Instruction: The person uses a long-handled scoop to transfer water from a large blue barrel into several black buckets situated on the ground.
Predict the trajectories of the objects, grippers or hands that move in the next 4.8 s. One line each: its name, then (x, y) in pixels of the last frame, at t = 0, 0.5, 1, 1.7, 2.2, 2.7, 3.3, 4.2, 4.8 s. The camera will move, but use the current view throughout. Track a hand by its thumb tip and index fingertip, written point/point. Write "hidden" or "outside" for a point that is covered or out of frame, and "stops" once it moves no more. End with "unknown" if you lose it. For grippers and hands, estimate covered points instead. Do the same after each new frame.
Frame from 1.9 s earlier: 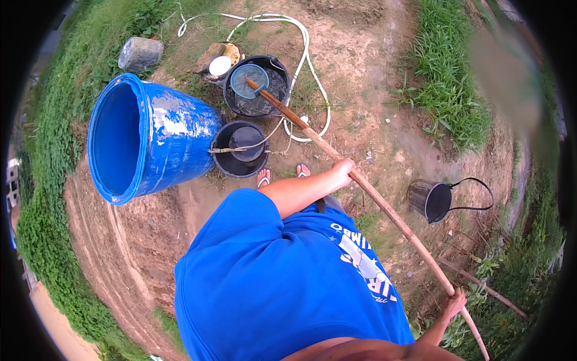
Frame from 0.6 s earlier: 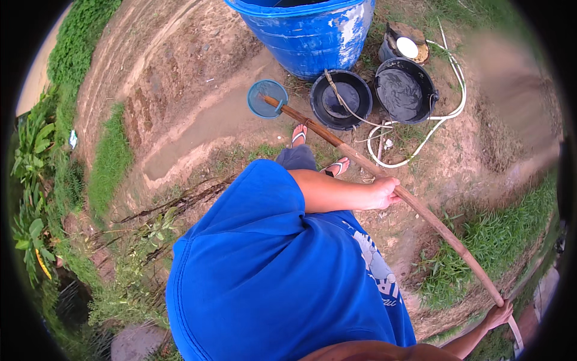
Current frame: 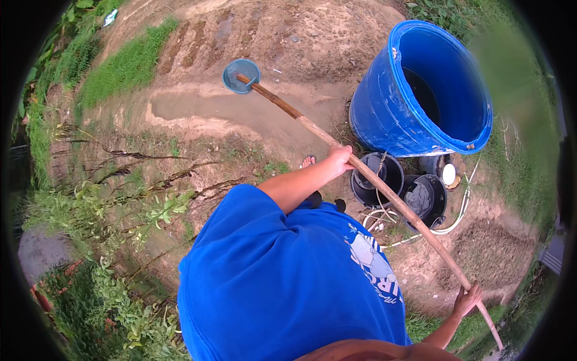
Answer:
long wooden-handled teal scoop: (362, 169) (327, 126) (293, 100) (221, 72) (212, 56) (202, 35) (196, 22) (188, 37) (188, 55)
left hand: (351, 149)/(348, 149) (287, 102)/(287, 103) (242, 86)/(242, 87) (204, 69)/(204, 70) (201, 55)/(201, 57) (195, 32)/(195, 34) (194, 20)/(193, 24) (185, 40)/(184, 41) (185, 57)/(181, 62)
right hand: (466, 286)/(478, 280) (508, 251)/(518, 238) (499, 183)/(503, 189) (377, 97)/(376, 91) (303, 64)/(301, 58) (251, 43)/(249, 36) (224, 33)/(229, 27) (218, 41)/(228, 37) (230, 60)/(239, 59)

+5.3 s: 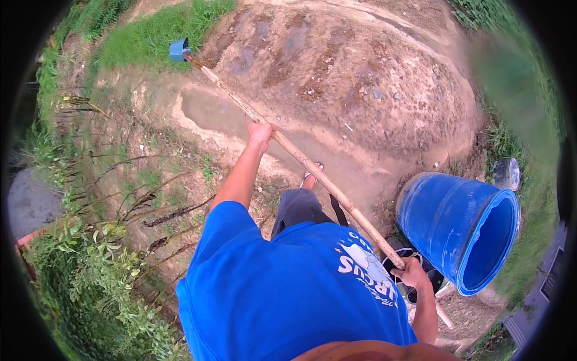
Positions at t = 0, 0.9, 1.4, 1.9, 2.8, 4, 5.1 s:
long wooden-handled teal scoop: (302, 159) (427, 302) (410, 345) outside (394, 350) (360, 360) (369, 223)
left hand: (275, 124)/(271, 123) (430, 294)/(426, 302) (402, 335)/(404, 331) (344, 196)/(338, 193) (360, 226)/(358, 224) (395, 284)/(394, 280) (352, 183)/(351, 183)
right hand: (394, 273)/(398, 270) outside outside outside (391, 355)/(390, 355) outside (414, 317)/(421, 310)

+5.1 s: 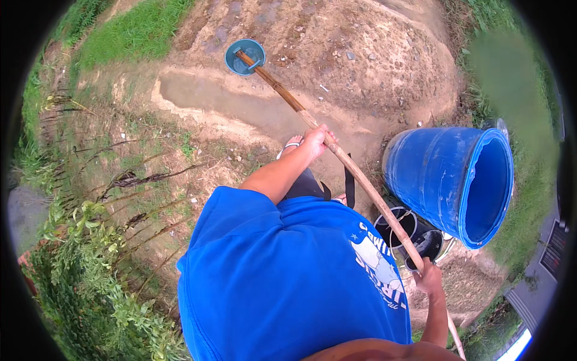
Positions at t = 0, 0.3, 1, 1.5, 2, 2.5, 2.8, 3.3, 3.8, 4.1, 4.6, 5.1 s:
long wooden-handled teal scoop: (350, 165) (289, 105) (234, 52) (232, 51) (231, 47) (257, 39) (299, 44) (357, 65) (376, 86) (379, 87) (382, 101) (393, 142)
left hand: (327, 127)/(327, 128) (255, 65)/(254, 66) (221, 33)/(227, 38) (213, 32)/(225, 37) (209, 24)/(218, 29) (252, 12)/(258, 21) (301, 13)/(305, 23) (370, 37)/(368, 46) (390, 50)/(390, 57) (393, 49)/(390, 58) (392, 60)/(387, 73) (406, 98)/(396, 107)
right hand: (416, 274)/(423, 265) (444, 314)/(449, 313) (312, 118)/(327, 113) (309, 112)/(321, 104) (287, 114)/(303, 108) (315, 166)/(324, 165) (338, 193)/(349, 188) (359, 229)/(369, 229) (370, 222)/(382, 222) (366, 226)/(379, 229) (356, 272)/(371, 278) (368, 321)/(378, 322)

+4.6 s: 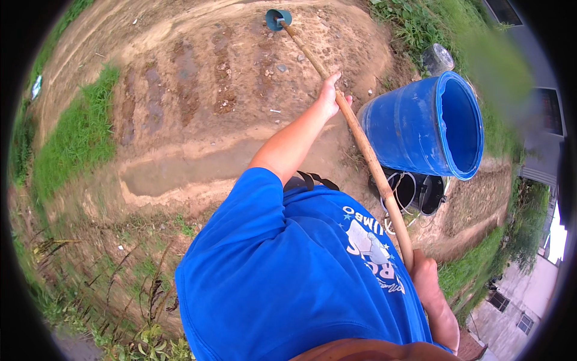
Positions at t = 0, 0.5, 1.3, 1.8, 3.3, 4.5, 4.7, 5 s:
long wooden-handled teal scoop: (354, 126) (377, 154) (415, 185) (425, 210) (456, 250) (450, 244) (449, 239) (446, 259)
left hand: (339, 73)/(335, 83) (367, 104)/(359, 111) (403, 158)/(401, 159) (417, 185)/(417, 197) (315, 188)/(313, 192) (333, 191)/(327, 193) (330, 194)/(326, 198) (312, 197)/(313, 194)
right hand: (402, 265)/(414, 263) (425, 286)/(432, 283) (474, 270)/(478, 269) (497, 284)/(503, 282) (464, 310)/(468, 307) (446, 271)/(448, 270) (445, 274)/(446, 272) (440, 291)/(441, 290)

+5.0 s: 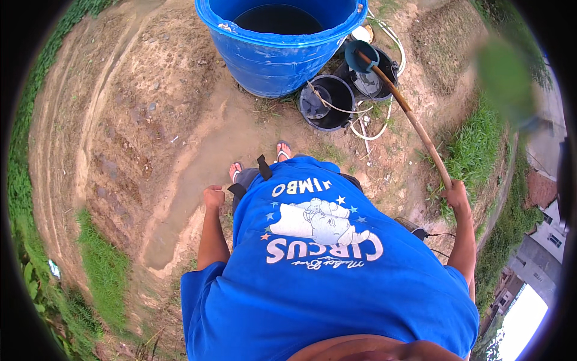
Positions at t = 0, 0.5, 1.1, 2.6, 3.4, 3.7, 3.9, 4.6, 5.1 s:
long wooden-handled teal scoop: (427, 143) (420, 144) (408, 156) (249, 166) (158, 150) (171, 148) (177, 139) (180, 119) (199, 149)
left hand: (220, 192)/(221, 188) (231, 174)/(230, 171) (228, 175)/(227, 176) (223, 187)/(225, 186) (208, 229)/(212, 229) (197, 221)/(200, 220) (195, 219)/(199, 219) (193, 217)/(197, 217) (182, 179)/(187, 180)
right hand: (445, 191)/(448, 189) (432, 171)/(434, 168) (410, 196)/(414, 197) (311, 184)/(313, 180) (166, 149)/(168, 140) (180, 150)/(182, 148) (188, 141)/(189, 137) (192, 121)/(191, 111) (230, 172)/(230, 162)

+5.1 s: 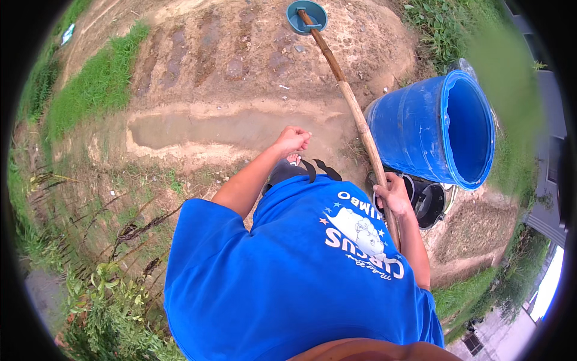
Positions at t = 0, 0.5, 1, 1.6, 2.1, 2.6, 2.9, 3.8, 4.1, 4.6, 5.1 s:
long wooden-handled teal scoop: (371, 149) (412, 194) (477, 234) (474, 238) (495, 200) (505, 146) (492, 146) (479, 184) (481, 186) (486, 194) (491, 195)
left hand: (309, 134)/(307, 139) (429, 204)/(424, 211) (411, 220)/(412, 213) (361, 181)/(364, 179) (311, 164)/(307, 162) (289, 178)/(284, 179) (292, 167)/(288, 169) (304, 155)/(301, 156) (313, 161)/(309, 161) (305, 161)/(301, 160) (321, 161)/(316, 162)
right hand: (375, 187)/(377, 180) (410, 259)/(419, 249) (441, 306)/(449, 299) (464, 293)/(471, 285) (514, 218)/(514, 218) (549, 160)/(550, 152) (520, 148)/(519, 151) (502, 218)/(506, 213) (499, 221)/(503, 218) (498, 209)/(505, 199) (429, 245)/(433, 246)

